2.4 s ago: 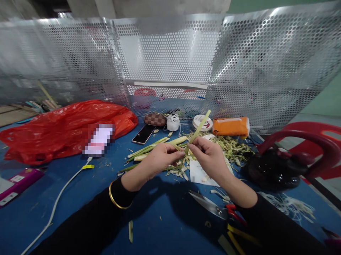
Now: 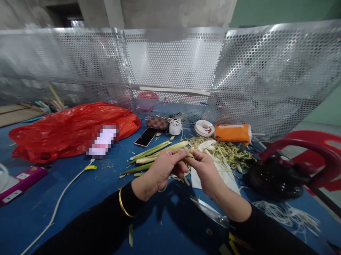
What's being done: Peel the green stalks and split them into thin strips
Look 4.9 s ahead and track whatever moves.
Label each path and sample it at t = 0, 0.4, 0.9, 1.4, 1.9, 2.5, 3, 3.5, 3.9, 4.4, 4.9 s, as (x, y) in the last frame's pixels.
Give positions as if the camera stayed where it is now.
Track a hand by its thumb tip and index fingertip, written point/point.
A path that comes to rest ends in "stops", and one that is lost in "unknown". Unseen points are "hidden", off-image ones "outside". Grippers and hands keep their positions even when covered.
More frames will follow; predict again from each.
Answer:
pale green stalk strip: (188, 154) (187, 154) (187, 155) (187, 155) (189, 157) (188, 157) (189, 161) (192, 171) (192, 171) (189, 157) (184, 149)
left hand: (189, 150)/(193, 157) (186, 147)/(188, 157) (184, 148)/(188, 153) (187, 153)/(184, 155) (188, 153)/(186, 153) (189, 152)/(191, 156) (193, 165)/(190, 166) (195, 169)/(196, 174) (199, 173)/(198, 179) (187, 152)/(192, 156) (189, 155)/(190, 150)
right hand: (184, 156)/(181, 157) (187, 158)/(187, 161) (191, 159)/(196, 165) (191, 157)/(195, 165) (196, 166)/(195, 173) (193, 156)/(188, 156) (193, 154)/(192, 160) (185, 157)/(190, 164) (186, 156)/(191, 160) (197, 146)/(196, 149) (179, 160)/(177, 165)

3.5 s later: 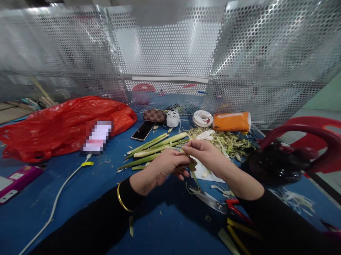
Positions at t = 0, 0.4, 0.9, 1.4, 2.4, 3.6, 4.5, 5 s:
pale green stalk strip: (190, 162) (189, 162) (186, 149) (180, 141) (179, 148) (184, 149) stops
left hand: (192, 161)/(193, 166) (197, 164)/(196, 170) (184, 143)/(189, 148) (185, 147)/(186, 141) (182, 139)/(184, 142) (189, 143)/(191, 152) (190, 157)/(191, 161) (195, 154)/(189, 161)
right hand: (182, 149)/(187, 156) (183, 148)/(188, 152) (194, 137)/(193, 141) (175, 153)/(174, 157) (177, 153)/(179, 161) (185, 143)/(185, 145) (187, 142)/(190, 146) (185, 145)/(189, 150)

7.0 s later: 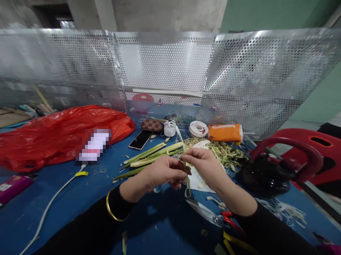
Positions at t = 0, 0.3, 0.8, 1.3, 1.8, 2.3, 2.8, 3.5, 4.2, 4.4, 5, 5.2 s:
pale green stalk strip: (186, 164) (185, 167) (185, 171) (189, 174) (188, 173) (184, 167) (181, 160) (178, 165) (182, 157) (182, 158) (182, 160) (183, 166)
left hand: (189, 177)/(188, 177) (193, 171)/(186, 177) (191, 184)/(193, 187) (194, 191)/(195, 187) (195, 182)/(195, 189) (195, 173)/(194, 183) (183, 156)/(186, 168) (181, 157)/(181, 170) (180, 152)/(183, 165) (182, 155)/(183, 165) (183, 167)/(184, 172) (186, 172)/(190, 175)
right hand: (181, 157)/(183, 162) (180, 157)/(185, 162) (179, 161)/(183, 166) (183, 154)/(185, 160) (181, 158)/(186, 164) (181, 153)/(178, 161) (184, 158)/(183, 160) (179, 167)/(183, 166) (186, 155)/(184, 157) (186, 155)/(185, 159) (184, 156)/(184, 161) (179, 160)/(182, 164)

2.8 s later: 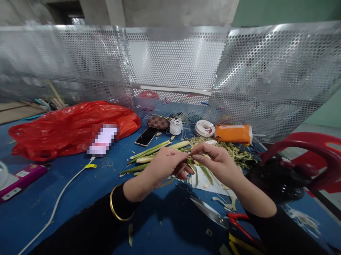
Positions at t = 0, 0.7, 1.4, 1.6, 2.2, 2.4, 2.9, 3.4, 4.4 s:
pale green stalk strip: (189, 157) (186, 162) (190, 155) (190, 156) (190, 158) (191, 164) (190, 163) (192, 155) (189, 156)
left hand: (191, 154)/(194, 166) (189, 155)/(189, 168) (188, 150)/(191, 163) (190, 153)/(191, 163) (191, 165)/(191, 169) (194, 170)/(197, 173) (194, 173)/(194, 179) (183, 143)/(189, 157) (186, 149)/(192, 161)
right hand: (192, 156)/(191, 158) (186, 165)/(192, 164) (194, 153)/(192, 155) (194, 153)/(193, 157) (191, 153)/(192, 159) (187, 158)/(189, 162) (189, 159)/(192, 161) (203, 144)/(201, 153) (191, 149)/(190, 161)

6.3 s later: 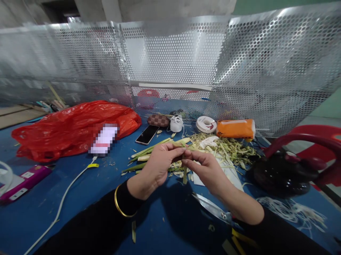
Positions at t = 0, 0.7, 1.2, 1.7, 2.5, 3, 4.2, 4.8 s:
pale green stalk strip: (184, 159) (185, 160) (189, 154) (191, 155) (192, 163) (192, 163) (188, 152) (186, 153)
left hand: (188, 149)/(188, 150) (187, 150)/(187, 150) (191, 152)/(193, 158) (193, 161)/(192, 164) (197, 164)/(194, 173) (196, 170)/(194, 178) (185, 143)/(188, 154) (188, 147)/(187, 153)
right hand: (183, 160)/(186, 168) (182, 160)/(187, 170) (189, 148)/(186, 153) (190, 150)/(195, 156) (189, 155)/(192, 158) (190, 155)/(194, 158) (192, 152)/(193, 159) (187, 155)/(189, 164)

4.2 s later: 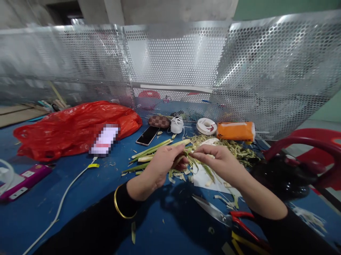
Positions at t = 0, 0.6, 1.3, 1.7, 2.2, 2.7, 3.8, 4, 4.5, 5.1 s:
pale green stalk strip: (189, 154) (187, 154) (187, 156) (187, 156) (186, 151) (195, 155) (178, 154) (177, 153) (181, 155) (189, 154)
left hand: (186, 144)/(189, 156) (189, 149)/(187, 155) (187, 151)/(186, 150) (185, 147)/(186, 151) (176, 136)/(177, 139) (194, 159)/(197, 160) unknown
right hand: (193, 154)/(193, 161) (187, 157)/(190, 165) (187, 160)/(195, 170) (186, 159)/(195, 168) (198, 163)/(205, 172) (209, 142)/(204, 143) (185, 174)/(178, 174) (185, 171)/(178, 171) (180, 175)/(174, 173) (193, 149)/(195, 154)

